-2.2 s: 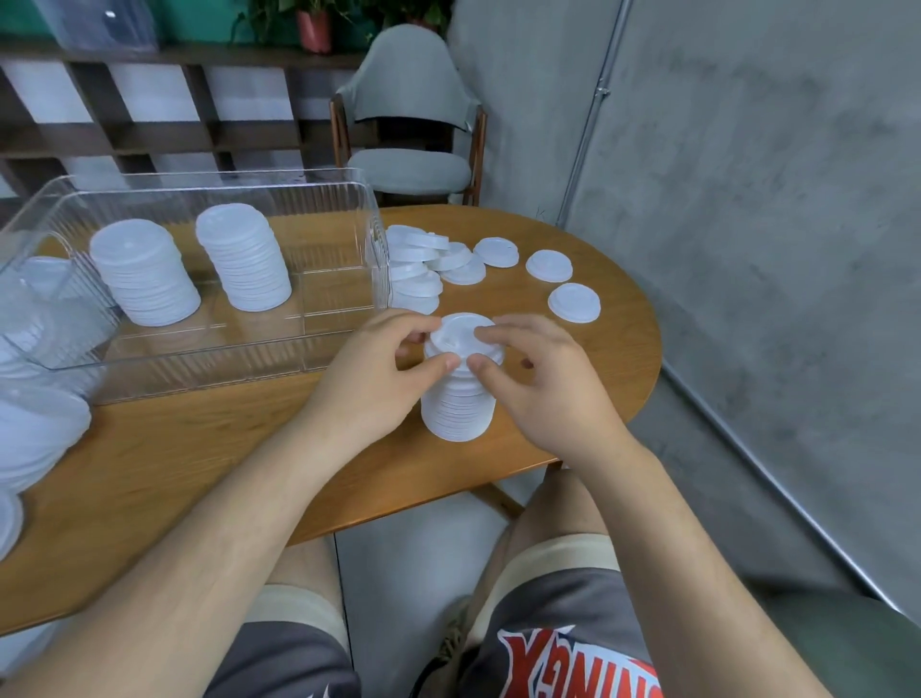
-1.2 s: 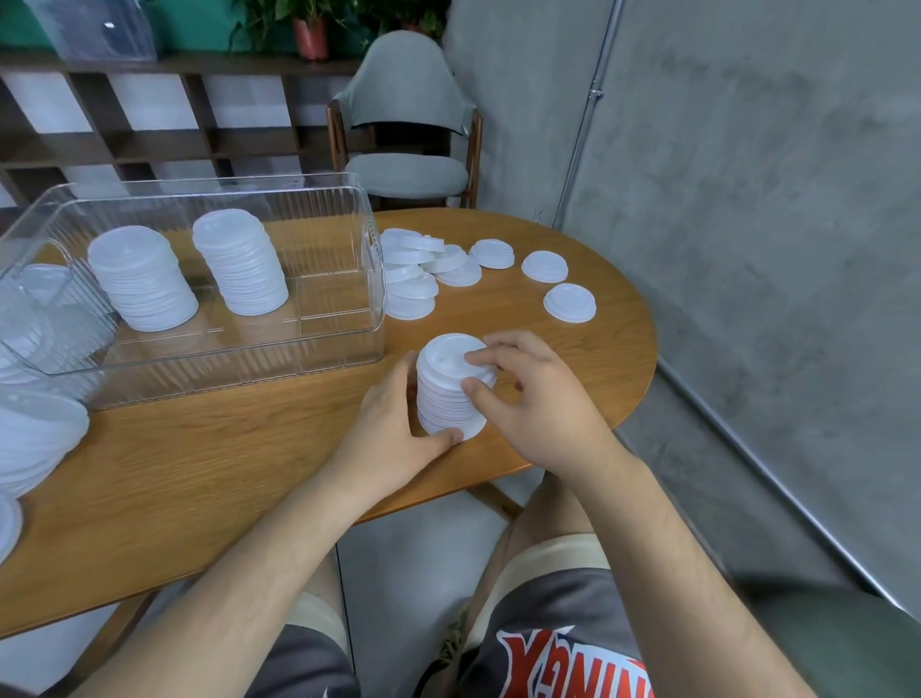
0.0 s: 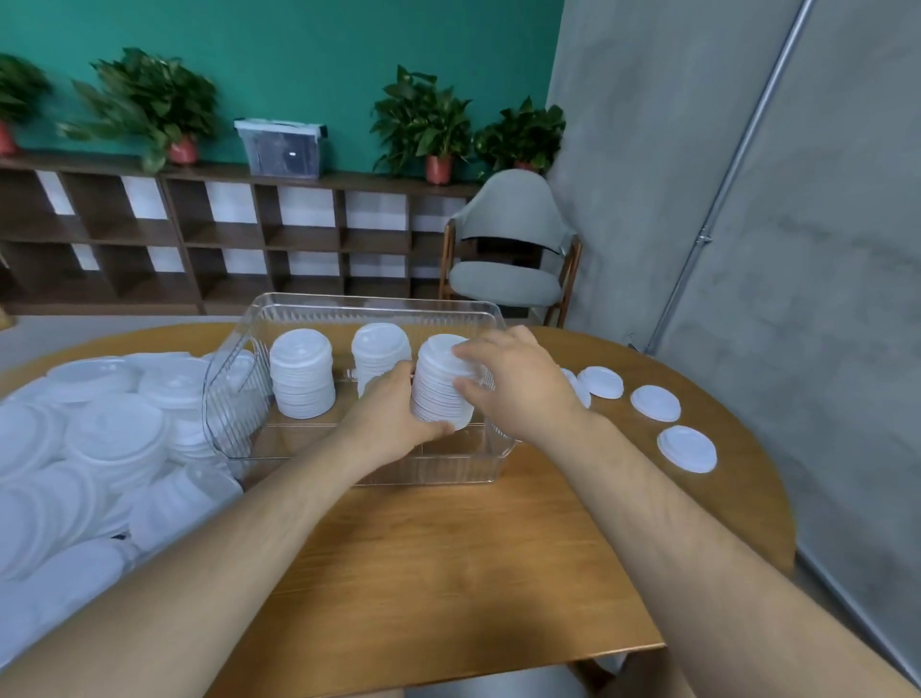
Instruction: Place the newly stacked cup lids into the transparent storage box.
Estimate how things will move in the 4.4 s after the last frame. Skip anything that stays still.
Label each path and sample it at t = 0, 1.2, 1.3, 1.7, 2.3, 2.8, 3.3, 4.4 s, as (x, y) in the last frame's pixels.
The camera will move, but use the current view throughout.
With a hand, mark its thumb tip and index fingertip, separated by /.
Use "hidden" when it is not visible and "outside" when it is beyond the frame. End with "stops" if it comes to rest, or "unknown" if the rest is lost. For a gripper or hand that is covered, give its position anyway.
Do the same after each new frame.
white cup lid: (686, 448) (686, 448) (686, 448) (686, 448) (686, 448) (685, 446) (652, 456) (548, 504)
left hand: (459, 426)/(432, 377) (429, 436)/(434, 412) (427, 432)/(433, 406) (427, 412)/(437, 402) (577, 430)/(578, 417) (671, 479)/(668, 464) (656, 450)/(650, 439) (555, 532)/(539, 486)
right hand: (460, 377)/(456, 344) (481, 391)/(452, 376) (479, 389)/(452, 375) (463, 373)/(457, 368) (594, 440)/(584, 415) (680, 486)/(706, 467) (651, 465)/(669, 442) (557, 410)/(561, 392)

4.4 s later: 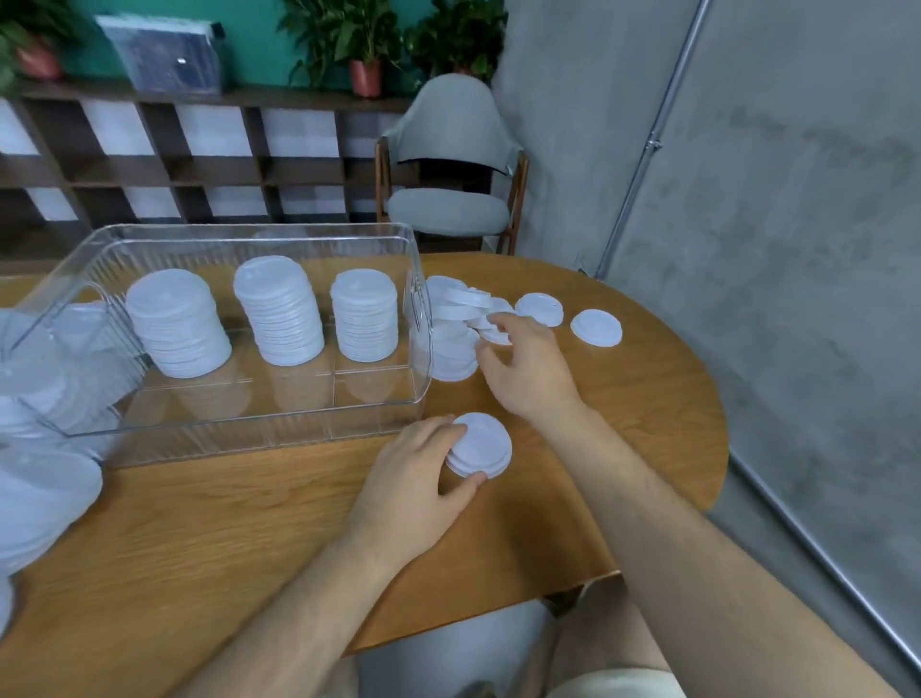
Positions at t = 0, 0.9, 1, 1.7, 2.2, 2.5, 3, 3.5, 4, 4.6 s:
white cup lid: (478, 445) (485, 450) (486, 450) (484, 449) (485, 451) (487, 450) (483, 459) (475, 474) (462, 503) (471, 509)
white cup lid: (540, 308) (540, 308) (540, 308) (537, 309) (534, 309) (534, 313) (538, 344) stops
white cup lid: (596, 328) (596, 328) (596, 328) (596, 328) (603, 324) (607, 322) (603, 364) stops
white cup lid: hidden (438, 307) (438, 307) (460, 299) (473, 343) stops
white cup lid: hidden hidden hidden hidden (488, 349) (488, 349) (488, 349) (508, 347) (493, 467) (471, 480)
left hand: (479, 476)/(463, 428) (486, 479)/(472, 436) (490, 480)/(473, 436) (483, 479)/(470, 428) (483, 487)/(471, 433) (488, 479)/(475, 431) (498, 488)/(470, 432) (475, 501)/(464, 444) (467, 509)/(463, 432) (455, 504)/(458, 452)
right hand: (481, 343)/(488, 323) (457, 351)/(451, 327) (460, 342)/(457, 317) (450, 316)/(455, 281) (517, 296)/(531, 278) (521, 325)/(541, 301) (496, 334)/(505, 313) (493, 374)/(509, 339) (490, 508)/(506, 451) (483, 506)/(488, 460)

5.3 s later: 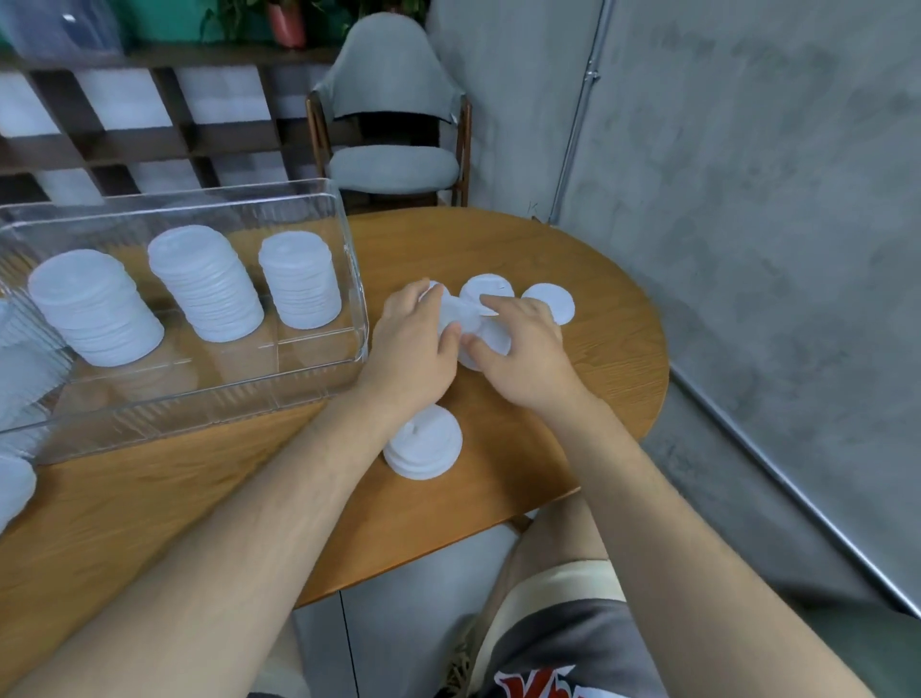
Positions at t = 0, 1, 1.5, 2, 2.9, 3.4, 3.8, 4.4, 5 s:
white cup lid: (460, 315) (438, 371) (420, 419) (425, 426) (426, 428) (426, 428) hidden hidden hidden
white cup lid: hidden (441, 327) (441, 327) (441, 327) (457, 309) (426, 384) (422, 414) (422, 427) (414, 414)
left hand: (452, 323)/(434, 285) (435, 392)/(418, 345) (414, 447)/(405, 396) (422, 436)/(411, 384) (450, 317)/(429, 291) (417, 398)/(404, 363) (411, 431)/(407, 392) (419, 448)/(418, 399) (406, 435)/(404, 384)
right hand: (465, 334)/(483, 300) (454, 394)/(463, 355) (431, 444)/(437, 396) (439, 435)/(441, 388) (465, 322)/(476, 296) (434, 403)/(448, 362) (427, 435)/(436, 385) (428, 451)/(431, 395) (427, 353)/(439, 321)

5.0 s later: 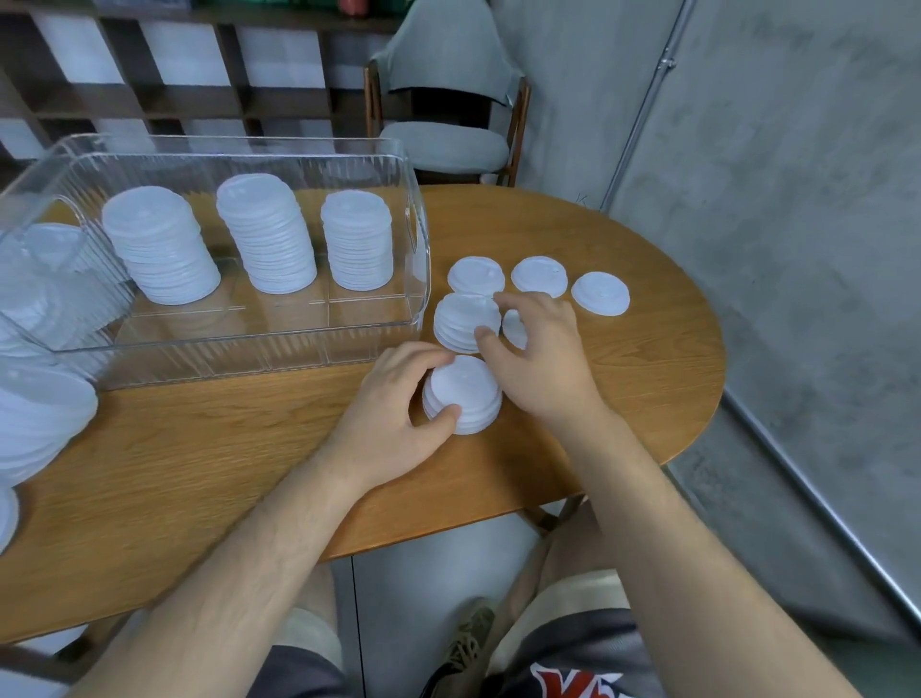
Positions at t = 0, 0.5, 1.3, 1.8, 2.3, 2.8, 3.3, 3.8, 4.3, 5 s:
white cup lid: (463, 410) (462, 408) (484, 434) stops
white cup lid: (466, 315) (466, 312) (488, 369) (480, 395) (480, 398) (486, 402) (486, 402) (486, 402) hidden hidden
white cup lid: hidden hidden (466, 321) (466, 321) (466, 321) (466, 318) (479, 311) (486, 343) (481, 391) (483, 407)
left hand: (455, 405)/(455, 354) (468, 411)/(452, 345) (457, 393)/(452, 337) (466, 415)/(471, 367) (473, 398)/(469, 350) (482, 354)/(450, 318) (466, 351)/(460, 317) (473, 374)/(454, 317) (473, 414)/(470, 356) (485, 435)/(481, 375)
right hand: (482, 326)/(494, 296) (452, 317)/(483, 290) (488, 401)/(505, 351) (487, 417)/(493, 367) (500, 398)/(499, 360) (474, 338)/(483, 300) (486, 329)/(502, 295) (496, 368)/(511, 324) (493, 414)/(504, 368) (500, 436)/(507, 391)

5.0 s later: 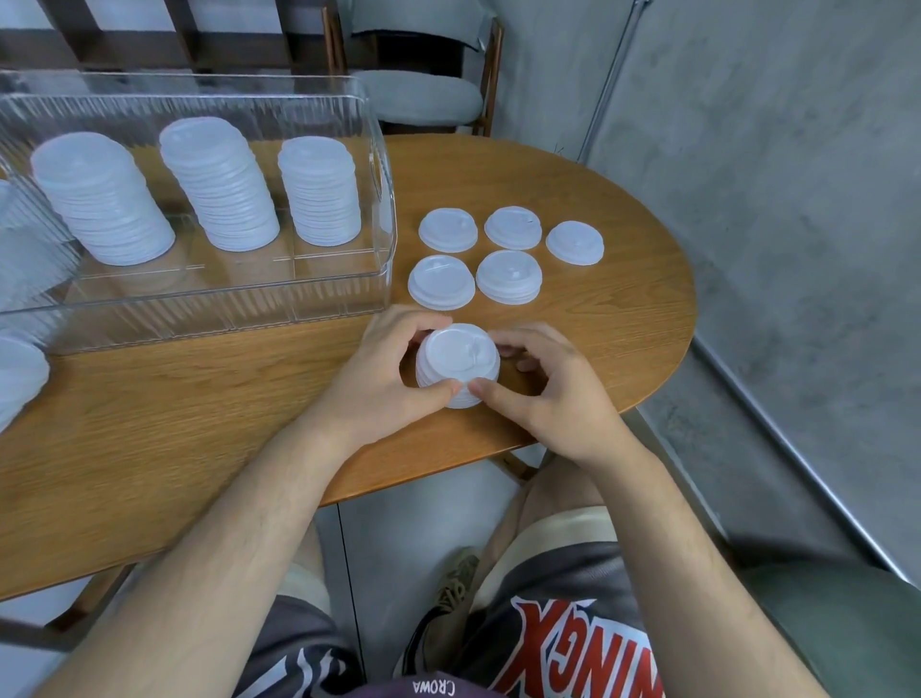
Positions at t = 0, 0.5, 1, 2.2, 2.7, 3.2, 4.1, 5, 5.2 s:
white cup lid: (440, 282) (440, 282) (435, 267) (460, 350) (458, 360) (481, 354) (478, 362) hidden hidden
white cup lid: (509, 273) (509, 273) (509, 273) (509, 273) (509, 273) (509, 273) (516, 241) (489, 316) (488, 327)
left hand: (460, 385)/(455, 326) (428, 309)/(418, 284) (419, 308)/(421, 284) (441, 337)/(454, 314) (443, 341)/(453, 325) (470, 308)/(474, 300) (501, 271)/(498, 227) (470, 340)/(471, 285) (472, 347)/(472, 295)
right hand: (474, 385)/(481, 340) (452, 283)/(465, 247) (430, 290)/(453, 250) (452, 382)/(484, 323) (452, 385)/(481, 330) (508, 348)/(518, 304) (518, 269)/(539, 236) (499, 341)/(513, 292) (496, 351)/(508, 305)

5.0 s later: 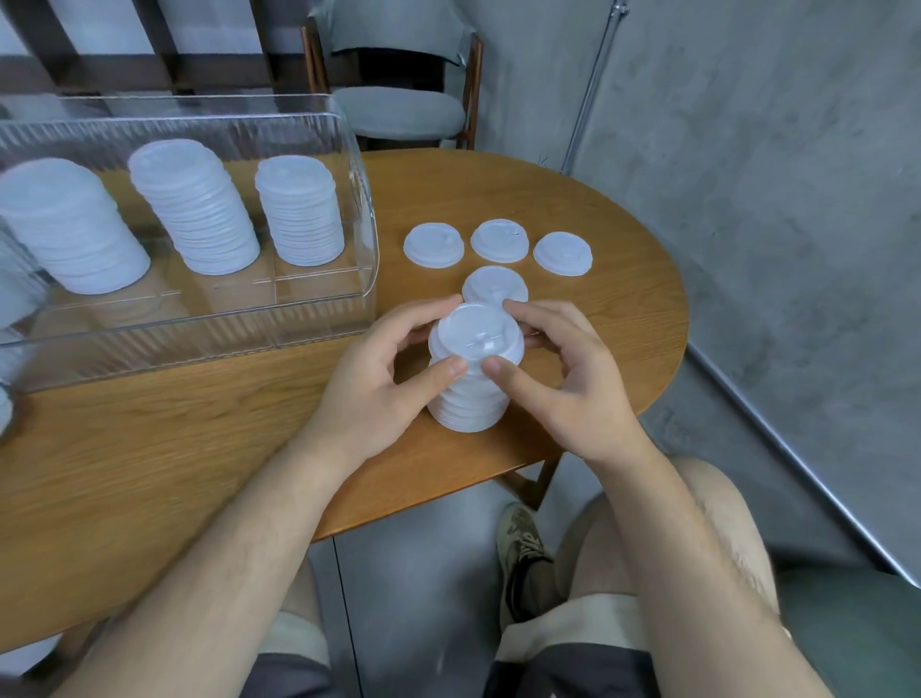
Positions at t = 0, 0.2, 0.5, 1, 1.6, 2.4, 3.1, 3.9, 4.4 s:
white cup lid: (469, 413) (469, 413) (469, 413) (469, 413) (459, 402) (288, 144) hidden hidden hidden
white cup lid: (476, 337) (477, 349) (474, 359) (470, 373) (467, 364) (272, 92) (293, 144) stops
left hand: (459, 361)/(457, 303) (461, 369)/(459, 314) (462, 378)/(464, 319) (459, 391)/(467, 341) (480, 428)/(452, 334) (304, 150)/(246, 100) (320, 193)/(277, 156) (457, 304)/(458, 269) (472, 312)/(461, 287)
right hand: (489, 361)/(502, 309) (487, 372)/(497, 322) (485, 384)/(489, 336) (480, 402)/(486, 349) (482, 419)/(480, 355) (298, 128)/(278, 69) (300, 145)/(290, 128) (483, 295)/(477, 279) (479, 303)/(512, 272)

